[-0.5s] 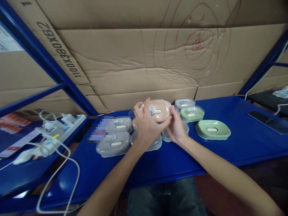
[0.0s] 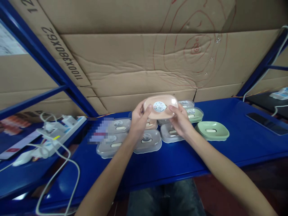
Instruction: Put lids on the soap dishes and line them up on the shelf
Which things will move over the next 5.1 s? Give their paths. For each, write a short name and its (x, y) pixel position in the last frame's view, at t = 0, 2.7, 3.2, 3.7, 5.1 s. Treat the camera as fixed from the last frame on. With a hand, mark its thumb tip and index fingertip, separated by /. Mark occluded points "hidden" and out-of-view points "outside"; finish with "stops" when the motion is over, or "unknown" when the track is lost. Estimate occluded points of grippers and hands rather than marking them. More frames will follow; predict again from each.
peach soap dish with clear lid: (160, 106) (166, 106) stops
green soap dish: (212, 131) (209, 131) (212, 128) (167, 111) (156, 116)
clear lid with sticker: hidden (140, 113) (141, 113) (144, 113) (154, 116)
left hand: (153, 105)/(150, 99) (142, 116)/(135, 115) unknown
right hand: (168, 105)/(168, 102) (210, 142)/(211, 128) (211, 138)/(219, 127) (168, 122)/(174, 103) (159, 120)/(162, 101)

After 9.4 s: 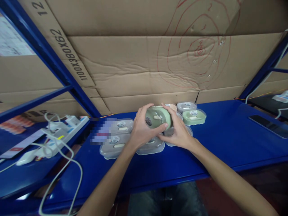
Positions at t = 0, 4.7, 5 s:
green soap dish: (158, 119) (147, 112) (147, 112)
clear lid with sticker: (154, 120) (146, 110) (146, 110)
grey soap dish with clear lid: (115, 146) (109, 147) (113, 145)
left hand: (165, 124)/(155, 106) (148, 138)/(145, 121) (152, 153)/(148, 129)
right hand: (156, 135)/(162, 103) (197, 146)/(192, 127) (170, 145)/(170, 127)

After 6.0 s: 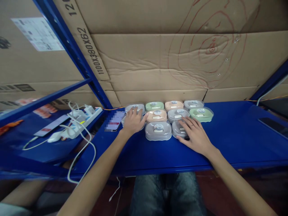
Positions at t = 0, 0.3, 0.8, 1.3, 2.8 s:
grey soap dish with clear lid: (184, 129) (184, 129) (185, 129) (168, 157) (134, 131)
left hand: (146, 114)/(143, 111) (144, 107)/(140, 108) (140, 111)/(142, 110) (151, 163)/(152, 143) (138, 139)/(136, 125)
right hand: (177, 135)/(178, 121) (177, 135)/(178, 121) (180, 136)/(181, 121) (168, 170)/(165, 146) (157, 145)/(151, 131)

